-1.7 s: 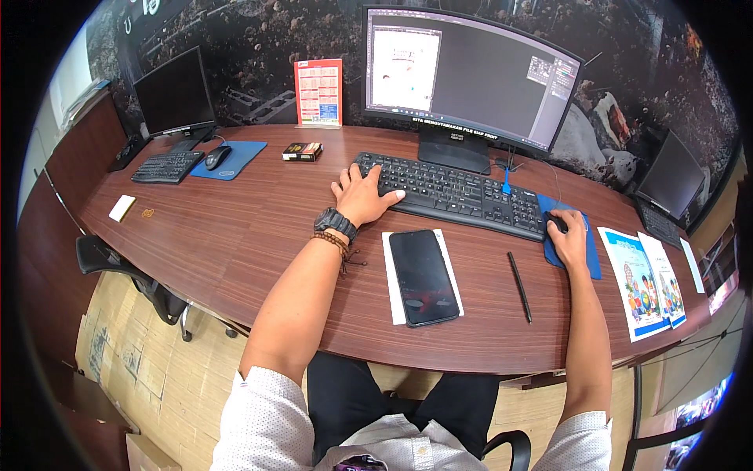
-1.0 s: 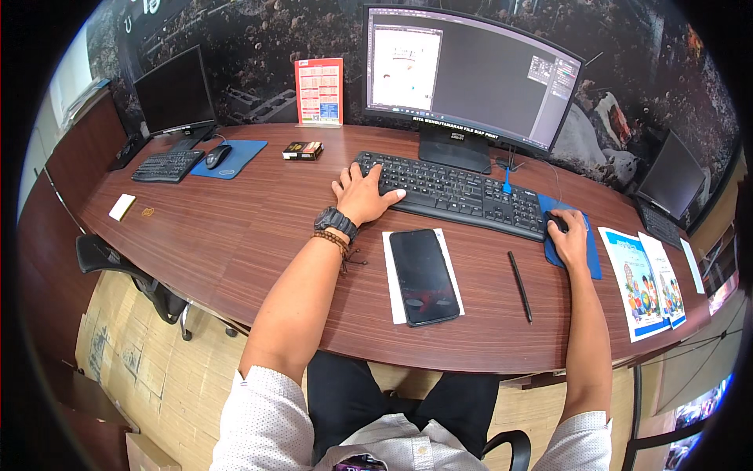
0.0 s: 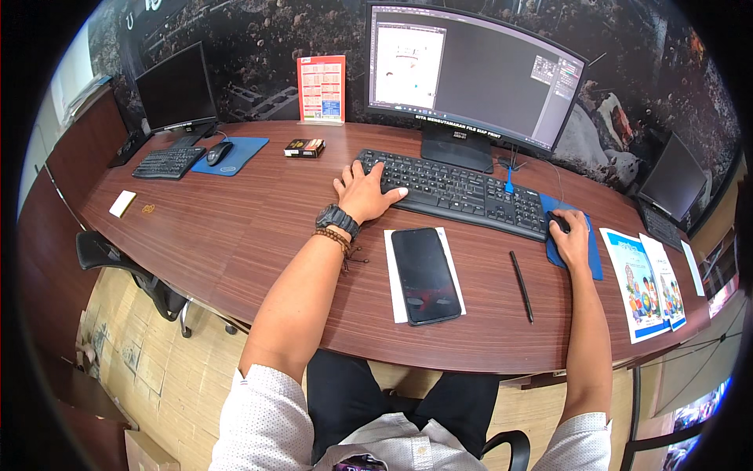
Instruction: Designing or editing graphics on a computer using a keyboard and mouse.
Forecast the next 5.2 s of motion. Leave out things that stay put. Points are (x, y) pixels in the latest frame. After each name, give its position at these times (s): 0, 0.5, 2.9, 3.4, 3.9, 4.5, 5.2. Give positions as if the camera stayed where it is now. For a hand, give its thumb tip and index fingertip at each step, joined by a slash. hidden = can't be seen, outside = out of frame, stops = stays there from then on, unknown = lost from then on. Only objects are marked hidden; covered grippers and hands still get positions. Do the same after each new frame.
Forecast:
right hand: (555, 224)/(557, 214) (554, 222)/(559, 208) (454, 199)/(451, 189) (481, 194)/(480, 187) (499, 200)/(495, 194) (551, 214)/(555, 205) (549, 219)/(561, 206)

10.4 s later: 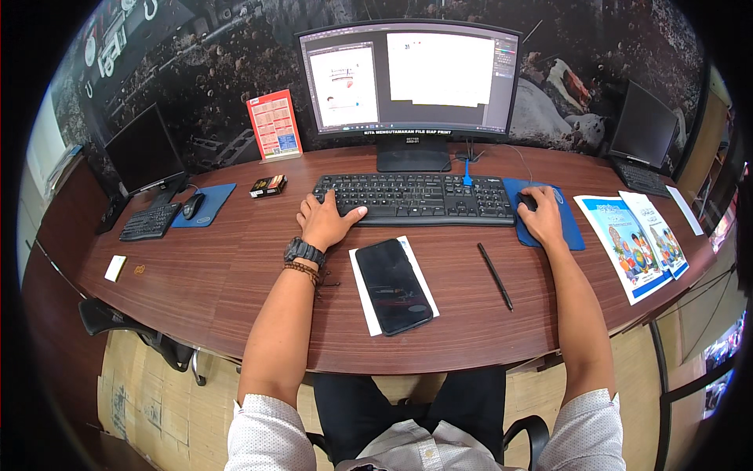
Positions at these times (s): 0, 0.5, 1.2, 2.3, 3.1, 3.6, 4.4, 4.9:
right hand: (524, 205)/(525, 192) (523, 205)/(525, 192) (521, 202)/(526, 190) (522, 204)/(526, 191) (459, 201)/(459, 193) (443, 199)/(444, 189) (423, 209)/(429, 195) (427, 211)/(432, 198)

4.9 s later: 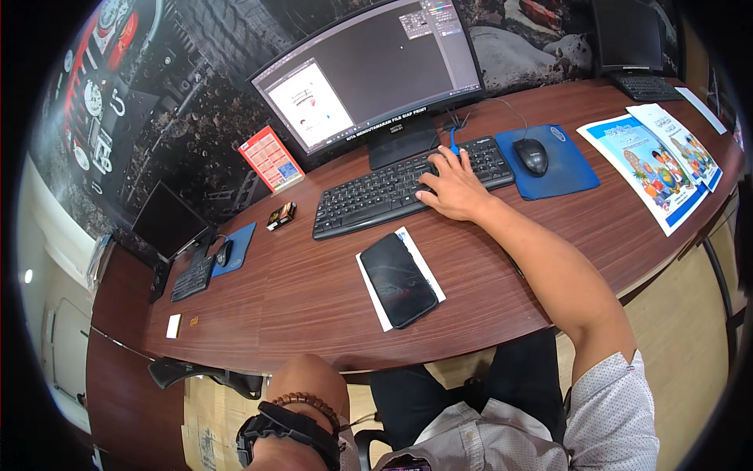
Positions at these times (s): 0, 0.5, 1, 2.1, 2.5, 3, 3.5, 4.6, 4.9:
right hand: (420, 195)/(424, 180) (477, 146)/(473, 133) (512, 151)/(515, 134) (517, 155)/(515, 142) stops

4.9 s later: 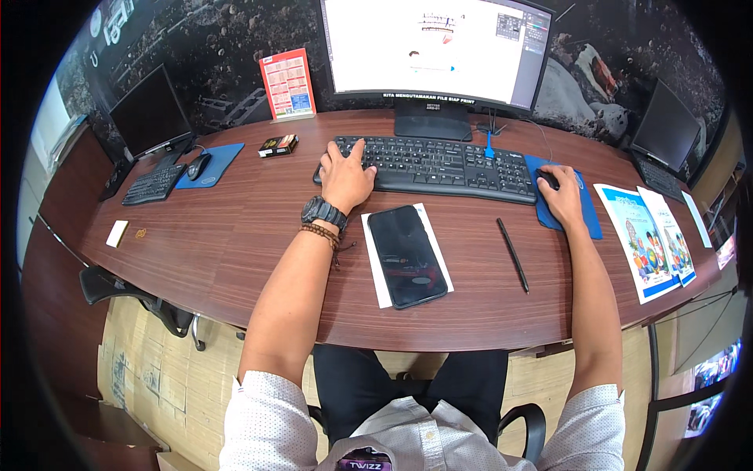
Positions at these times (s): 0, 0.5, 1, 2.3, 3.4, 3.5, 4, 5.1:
left hand: (371, 171)/(360, 142) (373, 171)/(361, 151) (378, 170)/(377, 160) (358, 163)/(354, 151) (384, 176)/(350, 154) (384, 176)/(350, 154) (384, 176)/(350, 156) (370, 170)/(345, 157)

